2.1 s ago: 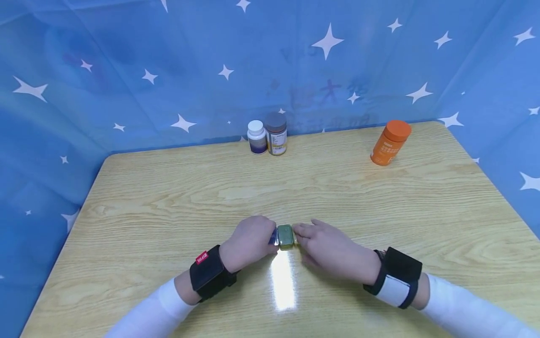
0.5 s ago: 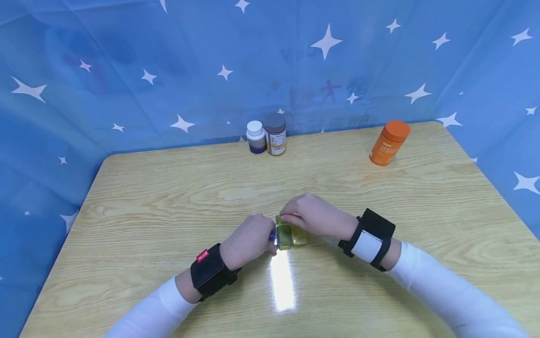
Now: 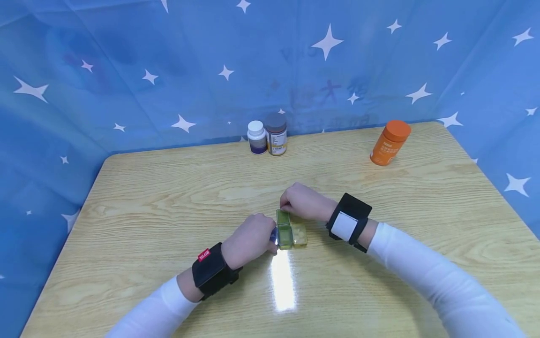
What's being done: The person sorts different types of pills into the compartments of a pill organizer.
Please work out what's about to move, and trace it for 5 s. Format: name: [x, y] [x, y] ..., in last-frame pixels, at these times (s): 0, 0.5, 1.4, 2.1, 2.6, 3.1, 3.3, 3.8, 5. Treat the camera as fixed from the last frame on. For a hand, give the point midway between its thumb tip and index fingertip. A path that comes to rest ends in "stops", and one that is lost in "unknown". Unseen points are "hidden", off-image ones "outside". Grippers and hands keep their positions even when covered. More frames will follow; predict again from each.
gray pill bottle with white and yellow label: [277, 140] [277, 140] [277, 140] [277, 142] [277, 178] stops
gray bottle cap with orange interior: [275, 121] [275, 121] [275, 121] [278, 121] [277, 160] stops
left hand: [273, 247] [272, 247] [266, 200] [252, 180] [249, 174] [261, 156] [278, 160] [286, 171] [285, 168]
right hand: [280, 209] [280, 211] [282, 125] [274, 130] [274, 167] [275, 173] [275, 172] [278, 182] [269, 161]

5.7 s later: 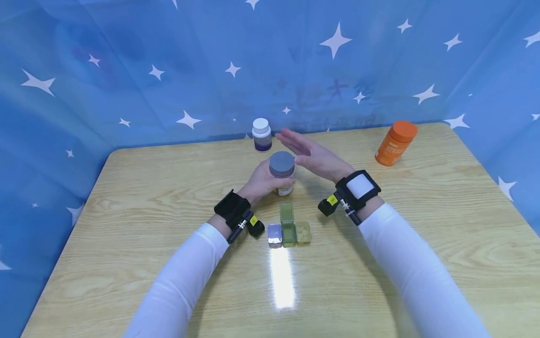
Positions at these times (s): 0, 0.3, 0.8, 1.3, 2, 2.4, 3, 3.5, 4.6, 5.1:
gray pill bottle with white and yellow label: [284, 181] [283, 181] [283, 181] [283, 181] [283, 179] [283, 179] [284, 178] [283, 178] [282, 178] [294, 177]
gray bottle cap with orange interior: [282, 162] [283, 162] [282, 163] [282, 162] [350, 167] [393, 191] [388, 191] stops
left hand: [291, 170] [290, 167] [290, 168] [291, 169] [291, 172] [291, 172] [290, 172] [290, 172] [277, 243] [276, 244]
right hand: [282, 146] [283, 159] [276, 161] [275, 164] [342, 166] [388, 195] [365, 188] [276, 168] [275, 170] [286, 175]

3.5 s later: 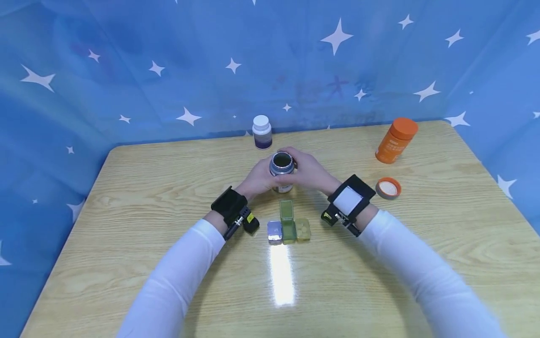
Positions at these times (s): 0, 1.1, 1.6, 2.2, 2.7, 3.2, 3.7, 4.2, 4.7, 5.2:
gray pill bottle with white and yellow label: [284, 176] [283, 176] [294, 174] [307, 223] [302, 222] [302, 222] [307, 173] [291, 165] stops
left hand: [290, 169] [277, 240] [276, 241] [277, 240] [277, 240] [277, 240] [277, 241] [277, 240] [278, 239] [272, 173]
right hand: [276, 165] [275, 168] [286, 173] [302, 222] [295, 215] [296, 217] [300, 168] [287, 158] stops

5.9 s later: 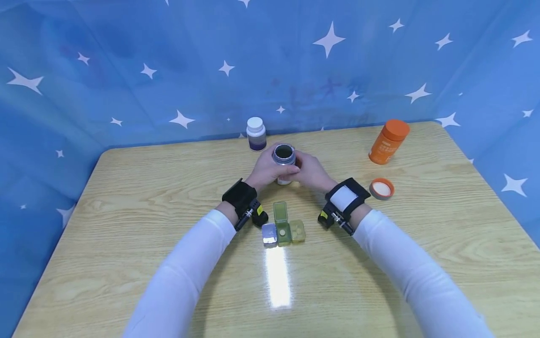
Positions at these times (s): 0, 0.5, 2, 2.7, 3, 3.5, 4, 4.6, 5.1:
gray bottle cap with orange interior: [381, 189] [381, 189] [301, 149] [281, 152] stops
right hand: [280, 166] [316, 161] [301, 151] [278, 153] [277, 154] [277, 153] [277, 153] [272, 142] [273, 150]

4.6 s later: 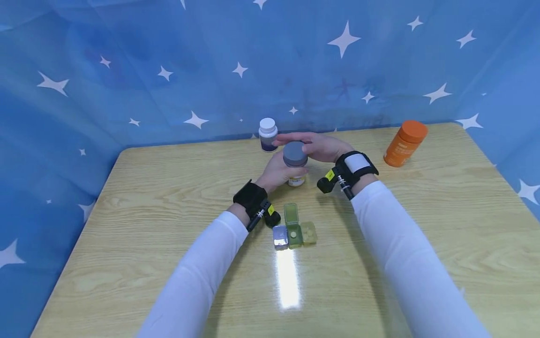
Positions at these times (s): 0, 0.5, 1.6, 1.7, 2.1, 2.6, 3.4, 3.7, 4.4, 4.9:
gray pill bottle with white and yellow label: [295, 172] [296, 172] [296, 172] [297, 171] [297, 172] [296, 172] [298, 172] [297, 171] [408, 154] [422, 173]
gray bottle cap with orange interior: [295, 153] [296, 152] [296, 153] [297, 153] [297, 152] [297, 152] [297, 153] [297, 153] [425, 135] [437, 156]
left hand: [303, 158] [306, 158] [305, 159] [305, 159] [305, 160] [303, 158] [304, 158] [302, 157] [276, 161] [276, 170]
right hand: [284, 143] [285, 151] [286, 151] [286, 155] [284, 155] [288, 150] [293, 164] [292, 163] [399, 148] [417, 166]

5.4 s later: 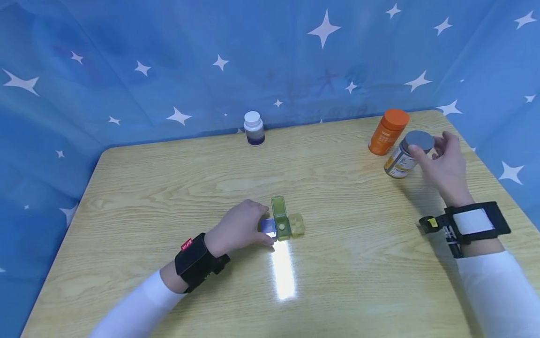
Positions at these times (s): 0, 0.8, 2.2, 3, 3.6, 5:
multicolored pill organizer: [283, 226] [282, 226] [279, 226] [266, 227] [268, 229] [281, 225]
right hand: [424, 138] [290, 186] [279, 238] [269, 229] [268, 227] [281, 184]

